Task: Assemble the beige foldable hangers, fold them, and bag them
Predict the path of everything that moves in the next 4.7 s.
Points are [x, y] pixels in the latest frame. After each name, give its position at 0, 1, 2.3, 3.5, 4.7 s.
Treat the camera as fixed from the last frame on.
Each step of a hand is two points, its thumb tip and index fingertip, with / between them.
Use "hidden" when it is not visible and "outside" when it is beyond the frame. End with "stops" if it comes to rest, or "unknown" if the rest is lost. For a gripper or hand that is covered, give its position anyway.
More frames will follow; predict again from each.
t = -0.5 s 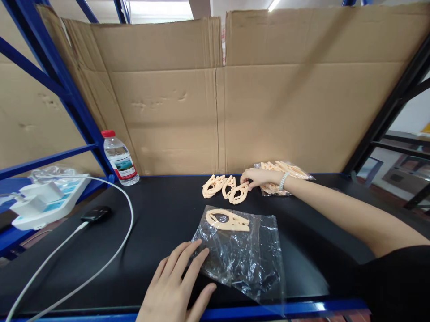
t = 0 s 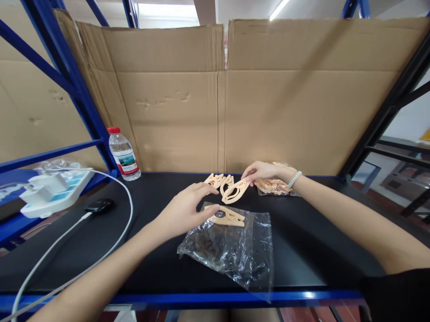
clear plastic bag: [230, 245] [230, 245] [239, 239] stops
beige folded hanger: [236, 191] [223, 199] [277, 231] [234, 239] [229, 242]
left hand: [216, 207]/[219, 196] [221, 191]/[224, 190] [212, 259]/[221, 220] [212, 266]/[215, 216] [210, 285]/[215, 215]
right hand: [245, 183]/[242, 183] [237, 191]/[234, 188] [290, 227]/[295, 230] [258, 228]/[252, 226] [263, 235]/[249, 233]

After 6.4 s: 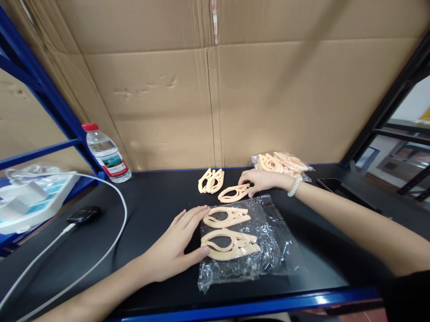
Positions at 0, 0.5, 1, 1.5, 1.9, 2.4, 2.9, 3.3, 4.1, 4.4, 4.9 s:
clear plastic bag: [245, 241] [245, 241] [245, 241] [245, 241] [245, 241] [244, 240] [241, 241] [238, 240] [239, 235] stops
beige folded hanger: [234, 192] [238, 192] [249, 187] [252, 196] [261, 195] [275, 213] [232, 214] [225, 214] stops
left hand: [208, 246]/[212, 211] [207, 244]/[213, 210] [207, 242]/[214, 212] [205, 241]/[212, 212] [206, 247]/[211, 211] [202, 239]/[209, 209] [197, 230]/[209, 212] [197, 233]/[209, 212] [197, 224]/[206, 204] stops
right hand: [250, 196]/[243, 190] [248, 190]/[244, 187] [263, 181]/[260, 180] [267, 188]/[266, 187] [281, 189]/[278, 188] [293, 206]/[291, 207] [259, 217]/[252, 208] [251, 213]/[244, 207] [251, 177]/[244, 178] [225, 181]/[212, 173] [235, 189]/[233, 184]

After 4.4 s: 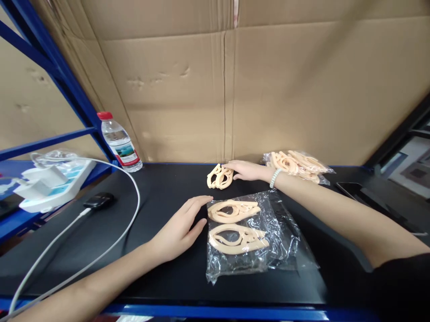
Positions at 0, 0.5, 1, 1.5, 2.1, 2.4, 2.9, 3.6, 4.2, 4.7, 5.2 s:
beige folded hanger: [225, 177] [233, 180] [242, 180] [255, 172] [300, 203] [303, 219] [247, 237] [237, 239] [230, 241] stops
beige folded hanger: [214, 176] [214, 176] [214, 176] [214, 176] [214, 176] [214, 176] [214, 176] [214, 176] [214, 176] [214, 178] [238, 180]
left hand: [204, 217]/[213, 199] [203, 220]/[215, 202] [203, 220]/[214, 202] [203, 219]/[214, 201] [209, 227]/[219, 205] [214, 253]/[222, 207] [216, 273]/[224, 206] [216, 276]/[223, 208] [202, 259]/[221, 207] [201, 264]/[218, 206] [200, 262]/[219, 207]
right hand: [234, 177]/[221, 168] [244, 186]/[242, 180] [250, 176]/[251, 177] [267, 168]/[264, 168] [324, 198]/[317, 195] [324, 213]/[318, 212] [278, 243]/[269, 229] [264, 243]/[256, 237] [266, 197]/[257, 197] [221, 176]/[210, 174] [244, 186]/[244, 184]

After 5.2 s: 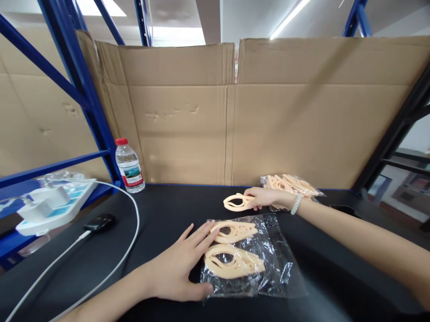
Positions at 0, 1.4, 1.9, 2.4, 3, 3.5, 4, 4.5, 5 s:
clear plastic bag: [249, 256] [249, 255] [247, 256] [246, 255] [252, 253] [243, 261] [240, 263] [238, 258] [233, 252]
beige folded hanger: [233, 232] [233, 232] [233, 232] [233, 232] [236, 229] [244, 232] [244, 234] [249, 239] [248, 243]
beige folded hanger: [234, 260] [234, 260] [234, 260] [234, 260] hidden hidden [215, 252] stops
beige folded hanger: [239, 202] [248, 240] [239, 245] [236, 244] [241, 249] [234, 243] [233, 241] [236, 246] [234, 249]
left hand: [204, 291]/[223, 229] [205, 286]/[225, 227] [205, 286]/[223, 225] [204, 282]/[226, 227] [268, 313]/[257, 242] [214, 279]/[238, 248] [215, 302]/[217, 286] [201, 302]/[212, 298] [200, 278]/[200, 293]
right hand: [245, 209]/[245, 206] [268, 238]/[255, 234] [259, 250]/[251, 236] [250, 248]/[252, 238] [281, 217]/[257, 214] [298, 243]/[266, 250] [274, 259]/[263, 251] [282, 264]/[276, 270] [271, 254]/[277, 271]

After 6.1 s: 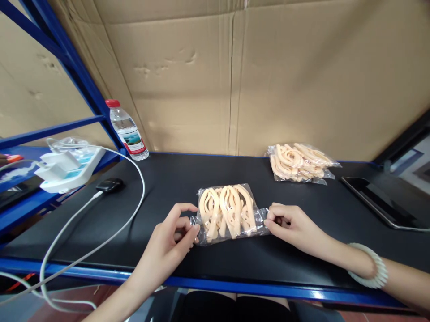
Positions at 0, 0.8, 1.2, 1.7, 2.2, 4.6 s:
clear plastic bag: [228, 214] [226, 212] [226, 209] [227, 206] [231, 200] [190, 159]
beige folded hanger: [246, 207] [245, 202] [244, 205] [244, 201] [249, 192] hidden
beige folded hanger: [210, 213] [209, 208] [209, 208] [210, 207] [214, 202] hidden
beige folded hanger: [230, 211] [230, 208] [229, 207] [229, 203] [232, 195] hidden
left hand: [198, 226]/[196, 214] [232, 273]/[235, 229] [203, 243]/[216, 218] [199, 237]/[204, 224] [201, 220]/[206, 216] [181, 147]/[177, 141]
right hand: [266, 221]/[275, 232] [258, 243]/[239, 229] [264, 230]/[248, 220] [267, 222]/[255, 217] [271, 201]/[262, 197] [214, 156]/[216, 149]

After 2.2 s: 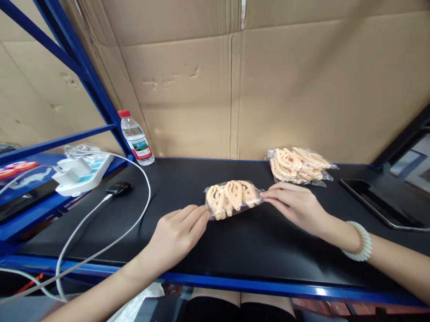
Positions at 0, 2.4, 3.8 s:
clear plastic bag: [232, 199] [194, 163] [194, 163]
left hand: [204, 219]/[209, 215] [185, 152]/[181, 147] [230, 207]/[237, 200]
right hand: [270, 200]/[261, 197] [216, 160]/[219, 153] [317, 156]/[321, 167]

